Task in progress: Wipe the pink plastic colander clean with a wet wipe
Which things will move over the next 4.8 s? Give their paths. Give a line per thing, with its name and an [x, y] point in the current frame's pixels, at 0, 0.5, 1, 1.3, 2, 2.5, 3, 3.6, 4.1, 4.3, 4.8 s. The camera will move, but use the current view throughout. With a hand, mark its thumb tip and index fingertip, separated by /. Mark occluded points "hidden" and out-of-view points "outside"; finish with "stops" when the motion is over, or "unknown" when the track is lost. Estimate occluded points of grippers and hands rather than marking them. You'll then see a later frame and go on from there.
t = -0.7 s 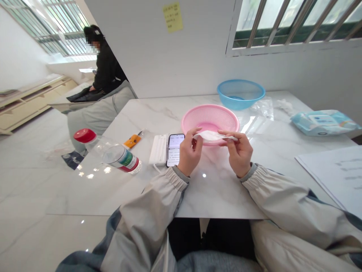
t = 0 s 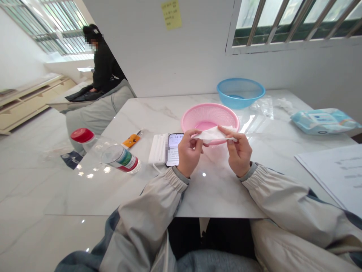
pink plastic colander: [210, 122] [210, 122] [210, 122] [210, 122] [210, 122] [210, 122] [209, 123] [214, 111] [232, 105] [239, 102] [233, 101]
white wet wipe: [214, 134] [214, 134] [211, 136] [211, 136] [212, 145] [215, 140] [216, 142] [215, 138] [223, 133] stops
left hand: [202, 137]/[201, 132] [209, 140]/[212, 129] [202, 141]/[204, 129] [198, 144]/[204, 129] [199, 144]/[209, 148] [213, 146]/[216, 138] [207, 147]/[213, 145] [211, 146]/[217, 145] [214, 147]/[220, 142] [215, 147]/[218, 146] [202, 134]/[203, 142]
right hand: [230, 141]/[227, 138] [232, 139]/[229, 138] [232, 140]/[229, 139] [233, 138]/[229, 138] [230, 146]/[222, 151] [225, 147]/[216, 151] [222, 152]/[217, 158] [215, 143]/[211, 159] [221, 140]/[216, 139] [224, 139]/[220, 139] [225, 142]/[224, 138]

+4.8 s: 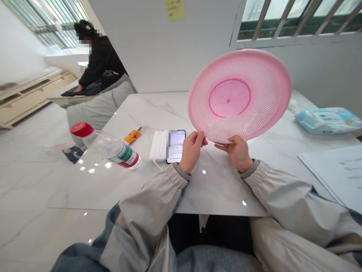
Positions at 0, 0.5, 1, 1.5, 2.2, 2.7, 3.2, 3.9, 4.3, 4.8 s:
pink plastic colander: [238, 97] [236, 113] [230, 103] [231, 104] [228, 102] [237, 101] [235, 102] [227, 100] [236, 103] [234, 104]
white wet wipe: [225, 129] [228, 129] [233, 128] [233, 129] [229, 127] [229, 127] [227, 124] [225, 124] [230, 129] [230, 131]
left hand: [204, 131]/[205, 140] [201, 130]/[201, 133] [220, 142]/[217, 135] [219, 142]/[215, 136] [217, 139]/[213, 132] [213, 137]/[209, 128] [209, 135]/[203, 125] [211, 136]/[209, 132] [216, 139]/[213, 132] [215, 140]/[214, 134]
right hand: [228, 140]/[226, 136] [232, 136]/[233, 133] [233, 127]/[235, 125] [230, 128]/[233, 124] [226, 129]/[225, 126] [228, 126]/[229, 133] [227, 124]/[235, 136] [228, 127]/[234, 134] [229, 127]/[231, 126] [228, 129]/[230, 125]

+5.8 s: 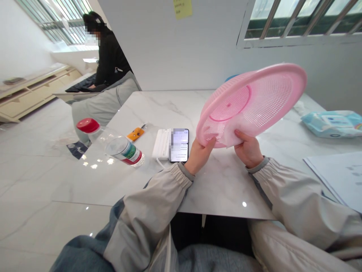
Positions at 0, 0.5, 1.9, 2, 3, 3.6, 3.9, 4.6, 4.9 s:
white wet wipe: [236, 130] [238, 129] [241, 128] [240, 128] [244, 127] [240, 127] stops
left hand: [217, 136]/[214, 130] [210, 132]/[208, 124] [210, 131]/[210, 124] [210, 131]/[208, 123] [206, 132]/[208, 124] [209, 131]/[212, 127] stops

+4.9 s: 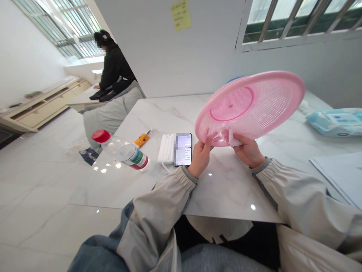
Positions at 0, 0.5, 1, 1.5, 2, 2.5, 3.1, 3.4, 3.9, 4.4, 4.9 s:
pink plastic colander: [245, 107] [245, 105] [247, 103] [248, 104] [237, 109] [236, 106] [235, 105] [233, 104] [236, 103] [229, 103] [222, 100]
white wet wipe: [242, 131] [239, 131] [239, 131] [242, 131] [246, 131] [238, 132] [236, 132] [235, 133] [236, 133] [233, 132] [226, 129]
left hand: [211, 135]/[214, 133] [211, 136]/[215, 136] [212, 136]/[218, 137] [213, 136]/[214, 132] [220, 145]/[216, 135] [219, 142]/[218, 135] [222, 143]/[220, 137] [222, 144]/[221, 138] [223, 145]/[222, 137] [218, 145]/[214, 132] [214, 142]/[209, 131]
right hand: [233, 133]/[236, 127] [231, 133]/[233, 128] [230, 134]/[230, 129] [232, 134]/[233, 129] [242, 129]/[244, 125] [231, 133]/[230, 129] [229, 133]/[225, 131] [228, 135]/[225, 132] [228, 135]/[224, 133] [230, 134]/[225, 135] [232, 131]/[234, 143]

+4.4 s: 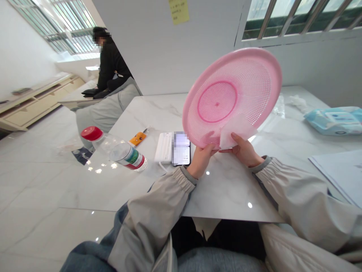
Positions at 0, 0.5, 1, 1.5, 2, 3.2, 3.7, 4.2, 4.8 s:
pink plastic colander: [229, 100] [222, 97] [220, 101] [217, 105] [223, 109] [220, 114] [218, 113] [219, 114] [215, 113]
white wet wipe: [233, 131] [226, 127] [229, 129] [234, 131] [239, 129] [238, 132] [234, 133] [238, 133] [232, 135]
left hand: [218, 144]/[213, 131] [214, 141]/[209, 129] [218, 140]/[216, 137] [216, 137]/[218, 142] [216, 134]/[216, 142] [207, 134]/[212, 144] [209, 134]/[218, 151] [204, 133]/[214, 152] [220, 137]/[225, 155]
right hand: [230, 133]/[225, 133] [232, 129]/[235, 142] [234, 129]/[231, 133] [237, 128]/[233, 132] [243, 126]/[242, 133] [241, 128]/[243, 134] [237, 130]/[237, 133] [240, 128]/[241, 133] [235, 130]/[234, 133]

